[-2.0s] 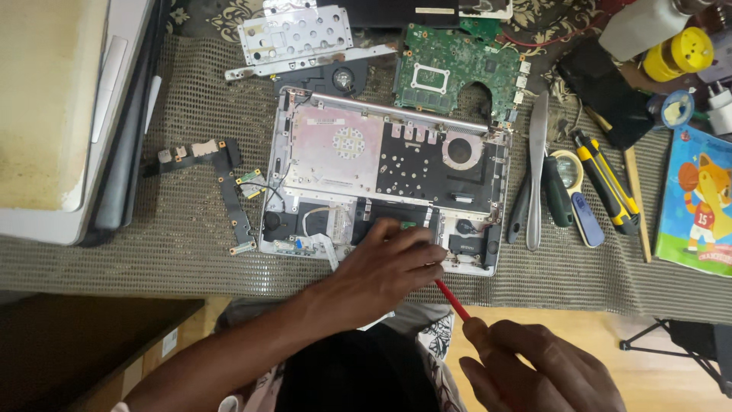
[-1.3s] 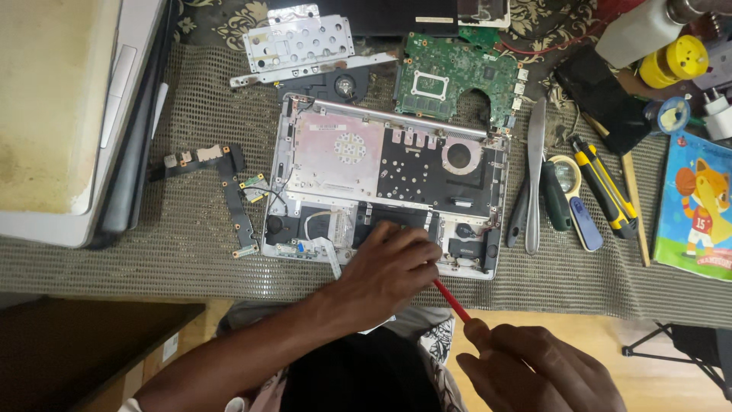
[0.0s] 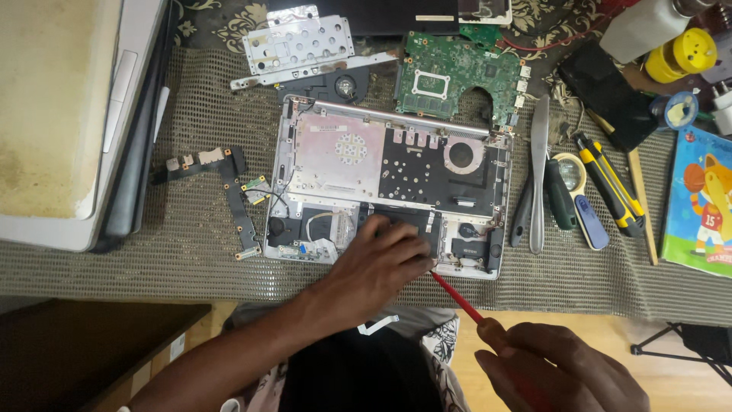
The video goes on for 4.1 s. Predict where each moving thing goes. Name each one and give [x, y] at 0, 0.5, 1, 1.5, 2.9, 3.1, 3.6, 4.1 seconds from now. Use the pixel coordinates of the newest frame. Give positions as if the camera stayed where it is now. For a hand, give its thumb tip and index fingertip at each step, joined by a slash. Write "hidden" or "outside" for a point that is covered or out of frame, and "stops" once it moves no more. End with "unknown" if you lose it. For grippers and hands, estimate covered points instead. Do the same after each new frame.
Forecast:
red screwdriver: [491, 332] [510, 325] [543, 296] [550, 305] [520, 301] [519, 301] [520, 301] [507, 302]
left hand: [405, 285]/[434, 270] [419, 274]/[419, 267] [222, 226]/[229, 219] [193, 233]/[201, 212] [386, 283]/[398, 272] [386, 284]/[398, 274] [385, 287]/[398, 273] [391, 290]/[408, 274]
right hand: [479, 368]/[507, 344] [522, 360]/[524, 340] [570, 306]/[550, 302] [562, 321]/[619, 311] [517, 323]/[586, 310] [517, 324]/[581, 311] [519, 324]/[579, 311] [508, 331]/[518, 316]

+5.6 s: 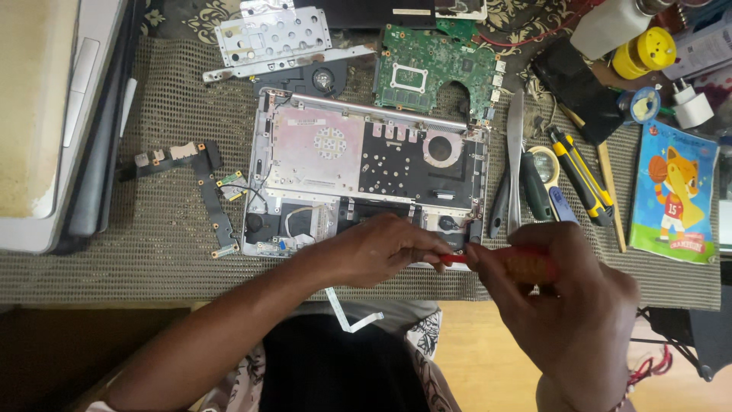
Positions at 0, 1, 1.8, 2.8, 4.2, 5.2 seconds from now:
red screwdriver: [498, 262] [472, 272] [467, 270] [474, 264] [466, 263] [483, 262]
left hand: [420, 261]/[457, 260] [418, 270]/[455, 264] [432, 276]/[440, 271] [427, 271]/[448, 263] [429, 275]/[439, 266] [417, 280]/[430, 260]
right hand: [474, 256]/[523, 248] [464, 285]/[485, 281] [471, 302]/[459, 268] [461, 270]/[481, 253] [456, 272]/[473, 263] [475, 270]/[500, 274]

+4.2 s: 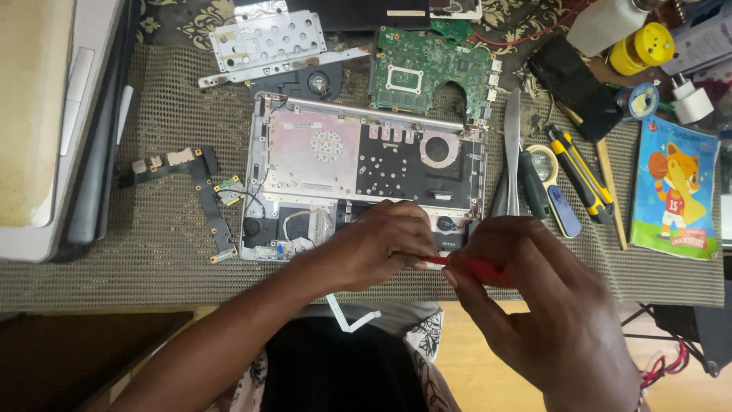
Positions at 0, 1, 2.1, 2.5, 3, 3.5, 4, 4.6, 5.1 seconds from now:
red screwdriver: [463, 264] [480, 264] [576, 227] [559, 232] [554, 229] [551, 227] [550, 227] [550, 228] [541, 232]
left hand: [428, 276]/[438, 268] [417, 282]/[429, 262] [168, 214]/[186, 196] [193, 206]/[190, 178] [346, 281]/[336, 216] [346, 281]/[340, 210] [349, 280]/[341, 207] [350, 279]/[342, 207] [352, 274]/[340, 212]
right hand: [453, 274]/[470, 265] [473, 272]/[497, 275] [632, 233]/[621, 239] [609, 236]/[604, 238] [605, 234]/[600, 240] [602, 229]/[600, 235] [597, 228]/[599, 232] [598, 229]/[601, 232] [592, 230]/[597, 231]

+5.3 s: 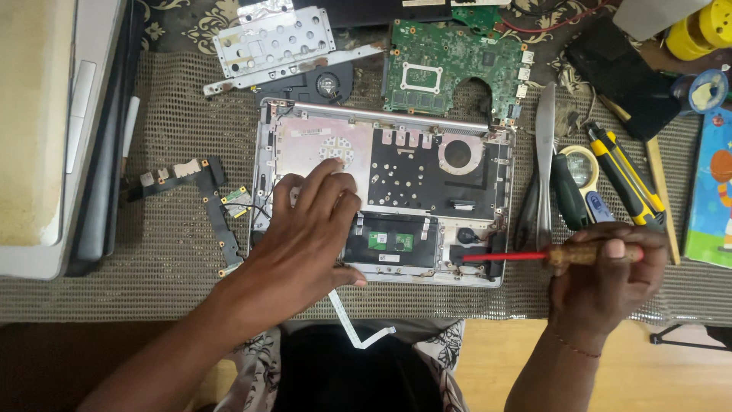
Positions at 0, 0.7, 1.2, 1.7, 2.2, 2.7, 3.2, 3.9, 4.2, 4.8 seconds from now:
left hand: [364, 290]/[355, 219] [385, 289]/[411, 225] [376, 277]/[419, 222] [387, 271]/[413, 226] [382, 272]/[399, 224] [320, 273]/[327, 234] [296, 298]/[294, 248] [301, 292]/[302, 245] [307, 292]/[313, 252] [285, 276]/[315, 280]
right hand: [615, 247]/[623, 249] [611, 251]/[616, 253] [611, 250]/[616, 253] [609, 249]/[615, 255] [611, 249]/[616, 254] [614, 251]/[621, 251] [617, 249]/[623, 252] [615, 245]/[593, 248] [616, 244]/[594, 248] [616, 249]/[613, 260]

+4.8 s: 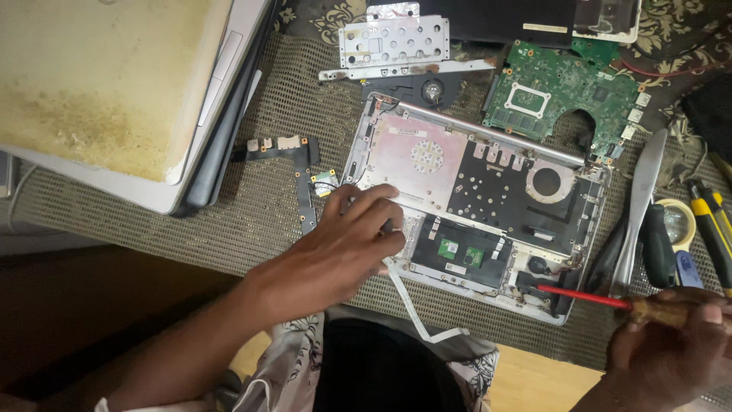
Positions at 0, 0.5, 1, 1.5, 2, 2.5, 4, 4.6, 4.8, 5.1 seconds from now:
red screwdriver: [638, 308] [637, 307] [632, 303] [634, 308] [635, 308] [636, 308] [632, 304] [631, 313] [613, 322] [375, 272]
white ribbon cable: [406, 298] [420, 304] [429, 288] [442, 251] [386, 104] hidden [318, 76] stops
left hand: [359, 260]/[389, 270] [395, 279]/[398, 282] [404, 256]/[423, 253] [419, 231]/[421, 230] [352, 93]/[357, 103] [337, 80]/[325, 94] [332, 239]/[365, 265] [320, 271]/[318, 249] [320, 276]/[314, 254] [325, 276]/[320, 261]
right hand: [706, 315]/[699, 326] [706, 314]/[709, 323] [705, 315]/[679, 316] [708, 317]/[704, 329] [710, 315]/[706, 331] [709, 312]/[709, 321] [703, 311]/[699, 320] [651, 339]/[655, 322] [621, 403]/[639, 402] [396, 294]/[391, 270]

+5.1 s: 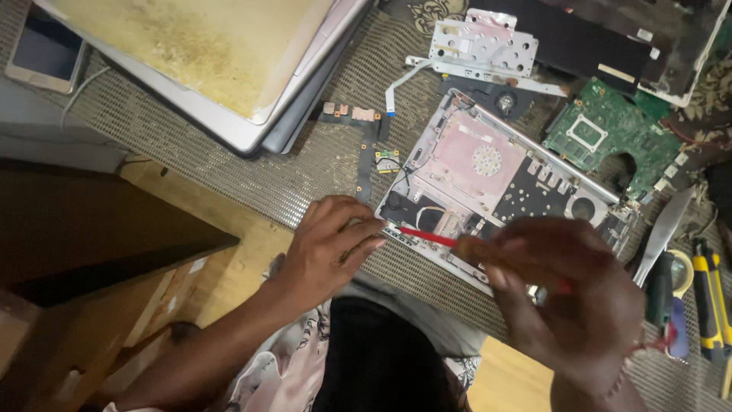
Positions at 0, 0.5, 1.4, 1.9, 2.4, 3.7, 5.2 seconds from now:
red screwdriver: [471, 248] [451, 228] [446, 226] hidden hidden [454, 241] [487, 220]
left hand: [385, 248]/[384, 232] [385, 240]/[383, 229] [386, 239]/[383, 228] [391, 228]/[401, 233] [483, 250]/[482, 247] [398, 229]/[412, 225] [400, 231]/[403, 214]
right hand: [490, 271]/[488, 250] [464, 239]/[486, 225] [450, 240]/[466, 223] [421, 239]/[395, 213] [332, 243]/[327, 201] [409, 246]/[420, 211] [469, 218]/[513, 202]

